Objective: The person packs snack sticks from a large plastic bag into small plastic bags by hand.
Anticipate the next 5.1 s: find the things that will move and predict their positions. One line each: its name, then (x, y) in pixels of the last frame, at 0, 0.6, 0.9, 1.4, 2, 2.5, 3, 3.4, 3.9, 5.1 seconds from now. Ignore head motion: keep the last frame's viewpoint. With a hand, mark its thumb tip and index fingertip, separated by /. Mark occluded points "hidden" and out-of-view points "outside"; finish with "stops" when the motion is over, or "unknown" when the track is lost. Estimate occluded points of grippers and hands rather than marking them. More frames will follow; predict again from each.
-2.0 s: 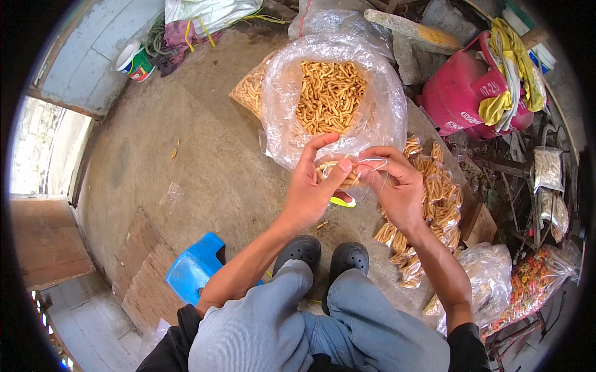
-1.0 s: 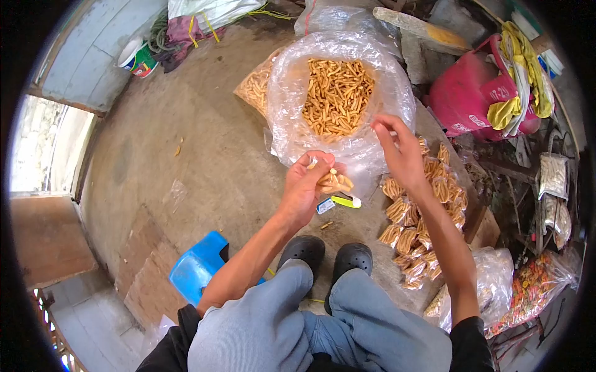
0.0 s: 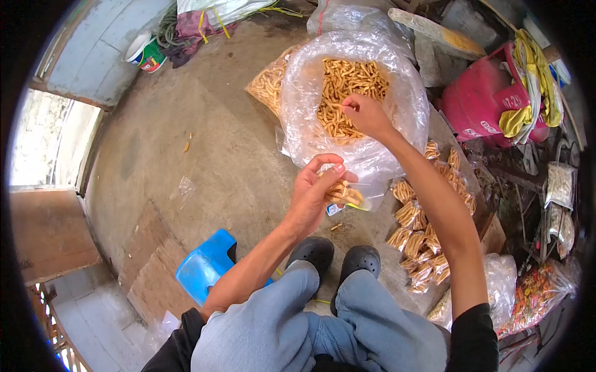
small clear plastic bag of snack sticks: (343, 193) (342, 194) (340, 195) (340, 192) (341, 190) (342, 190) (336, 180) (345, 178) (349, 179) (359, 179)
small bunch of golden snack sticks: hidden hidden hidden (365, 110) (374, 114) (375, 112) (374, 109) (396, 173) (403, 169) (385, 177)
left hand: (339, 169)/(340, 161) (339, 169)/(340, 162) (337, 169)/(338, 162) (337, 167)/(338, 160) (335, 165)/(338, 159) (335, 164)/(337, 159) (323, 156)/(330, 152) (327, 150)/(342, 147) (334, 154)/(343, 146) (373, 188)/(352, 145)
right hand: (346, 109)/(346, 107) (358, 132)/(362, 115) (358, 135)/(361, 119) (365, 116)/(370, 115) (374, 121)/(373, 113) (376, 117)/(375, 110) (384, 114)/(381, 107) (416, 180)/(410, 165) (419, 180)/(418, 167) (408, 188)/(406, 173)

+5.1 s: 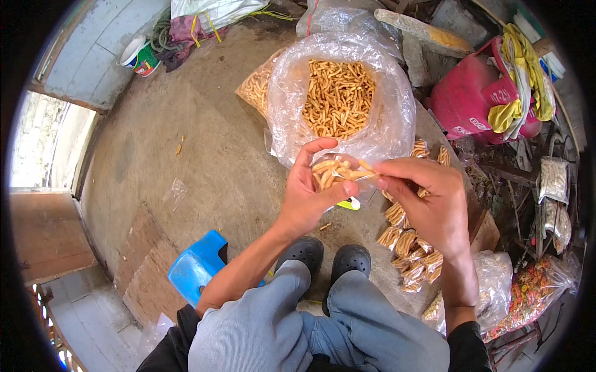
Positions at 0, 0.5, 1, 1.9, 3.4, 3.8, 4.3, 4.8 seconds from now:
small clear plastic bag of snack sticks: (337, 174) (340, 176) (346, 179) (351, 191) (341, 188) (338, 178) (339, 180) (330, 197)
left hand: (352, 183)/(332, 141) (359, 190)/(335, 142) (356, 194)/(335, 142) (347, 192)/(343, 168) (358, 195)/(346, 152) (343, 177)/(335, 149) (348, 188)/(340, 167) (349, 217)/(352, 197)
right hand: (385, 180)/(383, 166) (373, 173)/(368, 162) (376, 172)/(371, 157) (377, 195)/(364, 177) (364, 187)/(362, 175) (366, 184)/(361, 163) (359, 206)/(348, 173) (350, 196)/(346, 187)

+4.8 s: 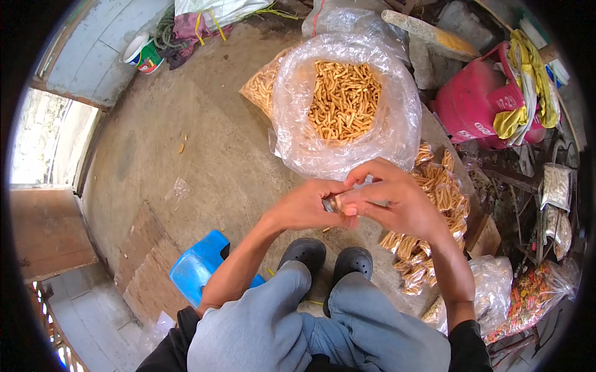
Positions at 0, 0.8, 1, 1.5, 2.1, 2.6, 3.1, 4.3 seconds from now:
small clear plastic bag of snack sticks: (335, 202) (335, 184) (340, 188) (359, 197) (352, 200) (353, 190) (343, 196) (347, 196)
single golden snack stick: hidden (364, 100) (377, 135) hidden hidden hidden hidden hidden
left hand: (355, 223)/(357, 202) (347, 200)/(344, 191) (354, 205)/(349, 194) (368, 213)/(364, 196) (365, 214)/(357, 195) (364, 210)/(359, 201) (352, 211)/(355, 202) (364, 217)/(359, 199)
right hand: (356, 202)/(352, 193) (377, 104)/(375, 101) (399, 134)/(393, 126) (382, 183)/(379, 172) (372, 195)/(368, 188) (372, 168)/(369, 163) (344, 117)/(339, 110) (354, 188)/(353, 180)

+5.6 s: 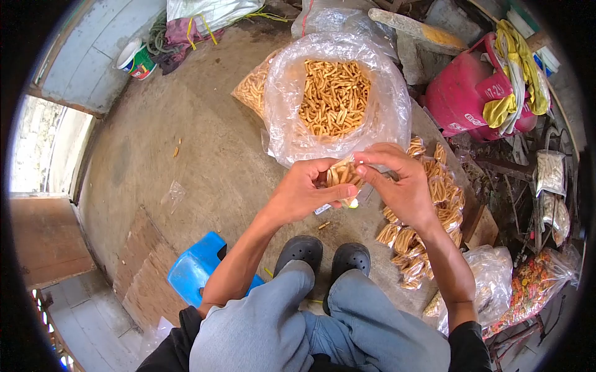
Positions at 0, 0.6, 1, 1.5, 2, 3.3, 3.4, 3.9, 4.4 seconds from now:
small clear plastic bag of snack sticks: (345, 177) (342, 178) (346, 173) (348, 185) (348, 184) (349, 191) (350, 190) (354, 179) (359, 180)
left hand: (355, 190)/(354, 177) (354, 186)/(351, 182) (354, 183)/(353, 164) (349, 170)/(356, 171) (343, 160)/(355, 167) (352, 178)/(352, 173) (353, 172)/(350, 171) (347, 150)/(349, 154) (354, 152)/(359, 146)
right hand: (363, 170)/(360, 155) (360, 186)/(359, 171) (371, 177)/(359, 156) (369, 176)/(358, 161) (370, 174)/(371, 158) (367, 175)/(365, 167) (366, 169)/(365, 159) (365, 154)/(364, 150) (372, 156)/(368, 146)

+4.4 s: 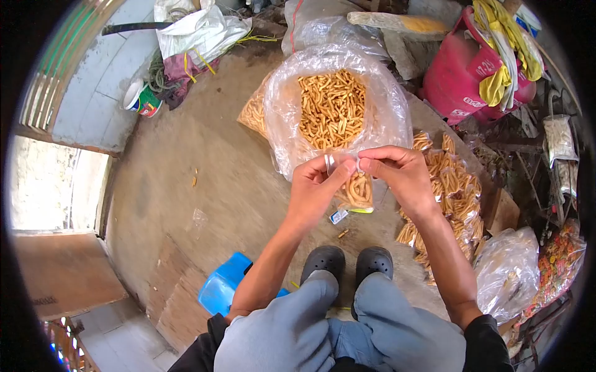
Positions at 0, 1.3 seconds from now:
left hand: (347, 162)/(353, 155) (336, 156)/(340, 155)
right hand: (365, 163)/(361, 153) (359, 188)/(350, 170)

